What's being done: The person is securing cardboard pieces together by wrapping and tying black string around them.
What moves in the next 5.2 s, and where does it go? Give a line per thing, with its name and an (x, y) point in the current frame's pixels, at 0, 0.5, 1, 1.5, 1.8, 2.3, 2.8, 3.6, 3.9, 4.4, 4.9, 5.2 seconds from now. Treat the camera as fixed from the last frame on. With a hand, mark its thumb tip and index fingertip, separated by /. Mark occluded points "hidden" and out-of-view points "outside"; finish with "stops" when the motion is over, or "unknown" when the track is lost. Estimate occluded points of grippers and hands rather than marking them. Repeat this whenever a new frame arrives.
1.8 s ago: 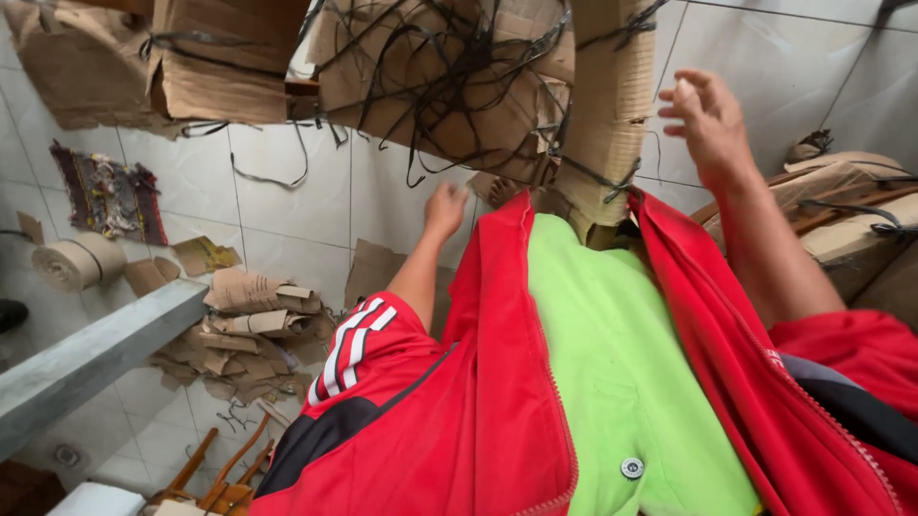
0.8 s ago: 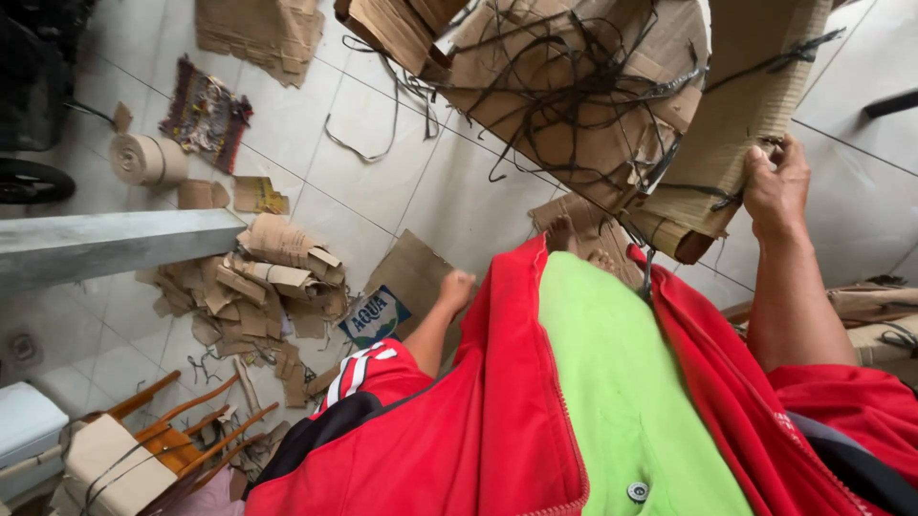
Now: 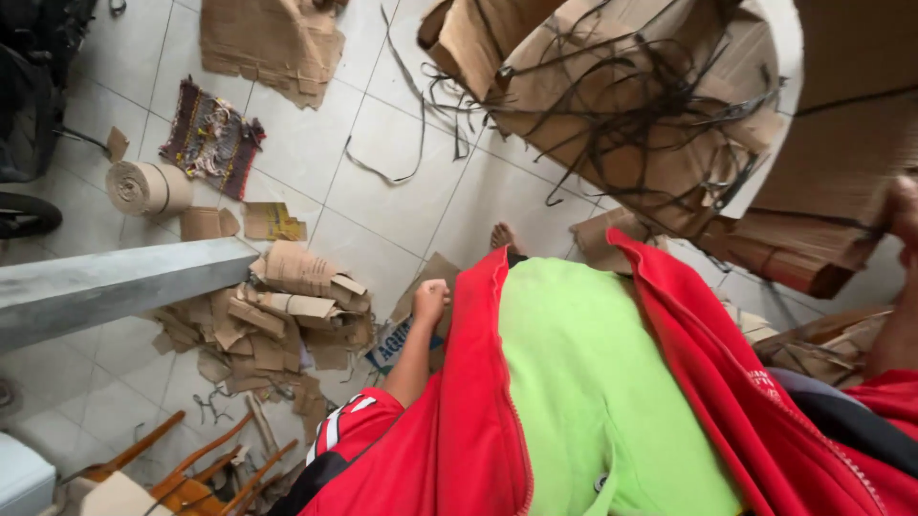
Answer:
black plastic string: hidden hidden hidden hidden (656, 92) outside outside (570, 38) (562, 33) (545, 35) outside outside
left hand: (441, 284)/(446, 284) (410, 153)/(402, 144) outside outside outside outside/(667, 2) outside/(526, 13) (425, 21)/(421, 45) (404, 12)/(402, 21) outside outside outside

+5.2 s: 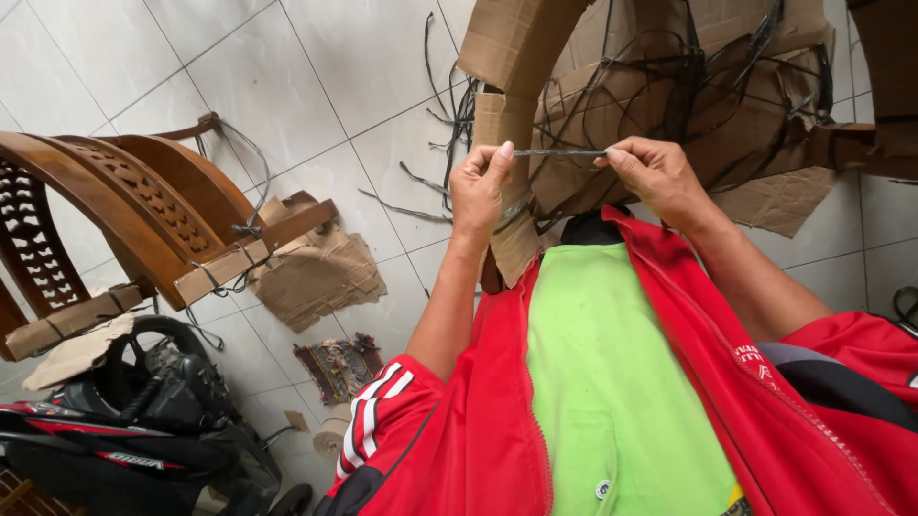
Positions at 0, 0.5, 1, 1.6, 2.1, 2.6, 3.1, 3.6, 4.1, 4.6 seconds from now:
black plastic string: (559, 152) (551, 133) (587, 98) (560, 120) (564, 92) (568, 56) (562, 59) (546, 66) (486, 82) (473, 54)
left hand: (509, 144)/(512, 155) (492, 130)/(495, 141) (431, 122)/(442, 126) (486, 123)/(481, 129) (499, 67)/(501, 77) (432, 7)/(441, 8) outside (500, 13)/(501, 32) (501, 18)/(501, 33) (479, 35)/(486, 41)
right hand: (609, 153)/(597, 159) (600, 132)/(596, 131) (688, 128)/(679, 126) (579, 106)/(576, 102) (545, 97)/(547, 99) (614, 90)/(612, 102) (635, 83)/(626, 78) (563, 58)/(558, 62) (483, 46)/(482, 50) (481, 40)/(482, 49)

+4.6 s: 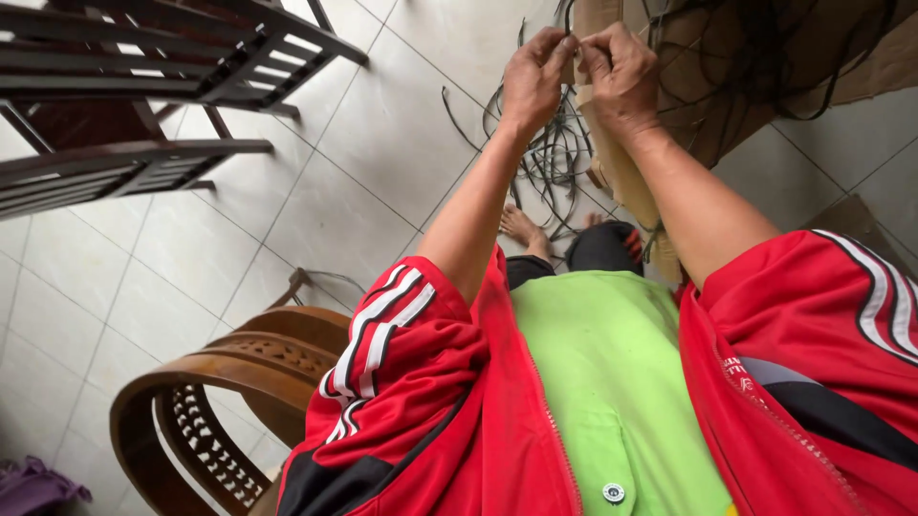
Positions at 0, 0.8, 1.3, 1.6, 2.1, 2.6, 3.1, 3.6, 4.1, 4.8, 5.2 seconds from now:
black plastic string: (575, 60) (593, 37) (595, 30) (598, 6) (582, 19) (598, 26) (596, 33) (613, 35) (625, 23) (604, 2) (608, 7)
left hand: (575, 40)/(578, 44) (595, 19)/(597, 32) (607, 44)/(619, 40) (606, 17)/(613, 33) (576, 4)/outside (602, 17)/(586, 26) (585, 40)/(574, 48) (581, 48)/(576, 56) (610, 27)/(617, 22) (612, 15)/(607, 24) outside/(607, 12)
right hand: (584, 39)/(586, 48) (587, 41)/(594, 51) (591, 10)/(608, 19) outside (601, 12)/outside (601, 25)/(599, 33) (603, 25)/(609, 27) (650, 19)/(657, 34) (639, 20)/(639, 26) (610, 1)/(614, 8) (617, 3)/(626, 12)

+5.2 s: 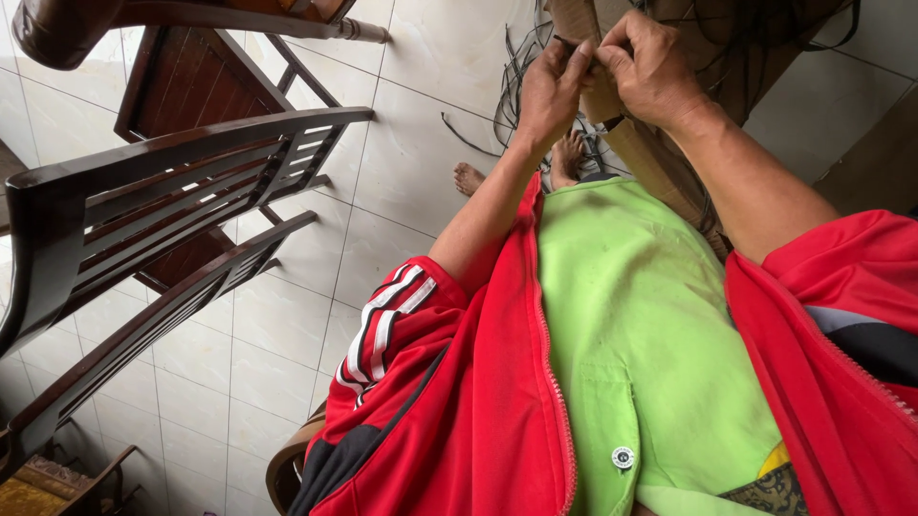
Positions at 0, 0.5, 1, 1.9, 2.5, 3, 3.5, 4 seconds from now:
left hand: (589, 45)/(592, 58) (585, 41)/(576, 68) (582, 45)/(562, 31) (588, 70)/(581, 21) (589, 78)/(588, 68) (601, 74)/(587, 86) (593, 80)/(585, 84) (586, 91)/(578, 93)
right hand: (599, 46)/(610, 51) (595, 61)/(601, 57) (592, 59)/(590, 59) (598, 51)/(603, 59) (595, 58)/(599, 72) (597, 54)/(607, 72) (595, 53)/(601, 64) (603, 40)/(617, 50)

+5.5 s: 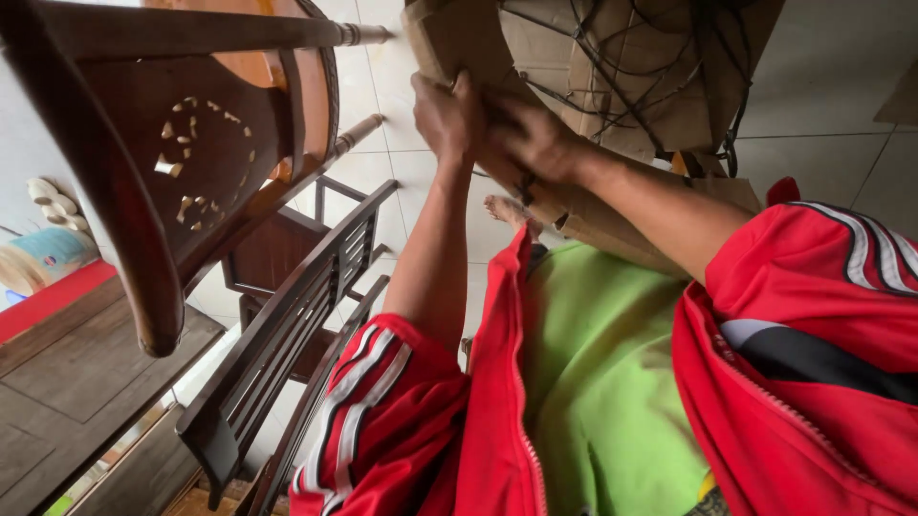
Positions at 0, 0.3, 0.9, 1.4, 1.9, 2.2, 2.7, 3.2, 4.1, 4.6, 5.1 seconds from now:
black plastic string: hidden (579, 25) (600, 3) outside (459, 148) (495, 80) (542, 98) (531, 72) (505, 22) (448, 97) (526, 69)
left hand: (460, 72)/(444, 91) (457, 67)/(442, 93) (458, 70)/(442, 91) (469, 62)/(451, 79) (432, 124)/(453, 109) (452, 68)/(472, 40) (484, 119)/(494, 127) (383, 90)/(389, 80) (457, 61)/(473, 40) (324, 23)/(362, 11) (295, 62)/(328, 38)
right hand: (487, 127)/(469, 86) (565, 68)/(563, 42) (610, 25)/(609, 8) (602, 22)/outside (452, 175)/(431, 171) (499, 186)/(487, 182) outside outside (577, 21)/(565, 42) (476, 65)/(468, 78) unknown

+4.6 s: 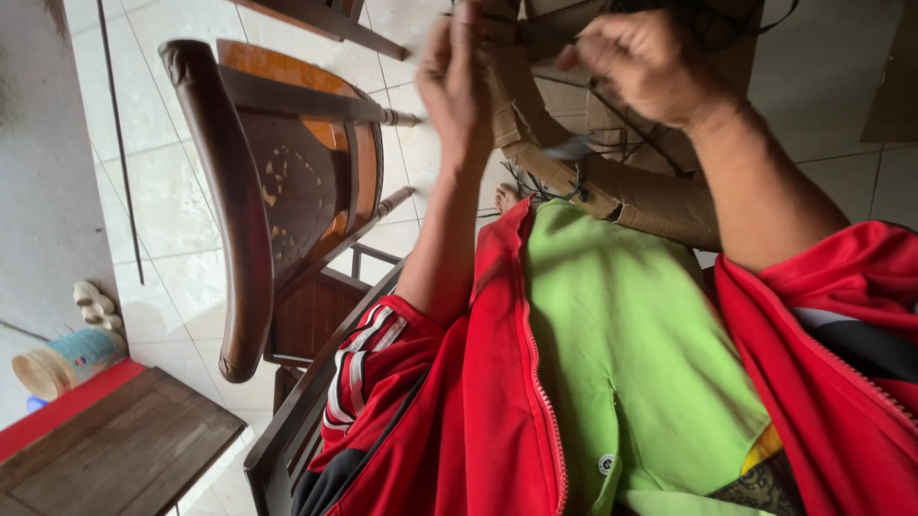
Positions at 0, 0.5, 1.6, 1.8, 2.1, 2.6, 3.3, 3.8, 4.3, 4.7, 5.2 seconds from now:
black plastic string: (552, 75) (588, 79) (563, 82) (508, 110) (558, 89) (540, 90) (554, 91) (507, 88) (479, 109) (508, 87) (524, 73)
left hand: (466, 20)/(489, 15) (401, 91)/(418, 82) (496, 102)/(516, 104) (481, 97)/(504, 99) (438, 120)/(446, 122) (427, 120)/(422, 106) (397, 146)/(411, 152) (477, 77)/(484, 68) (451, 101)/(468, 105) (504, 58)/(516, 74) (526, 67)/(528, 67)

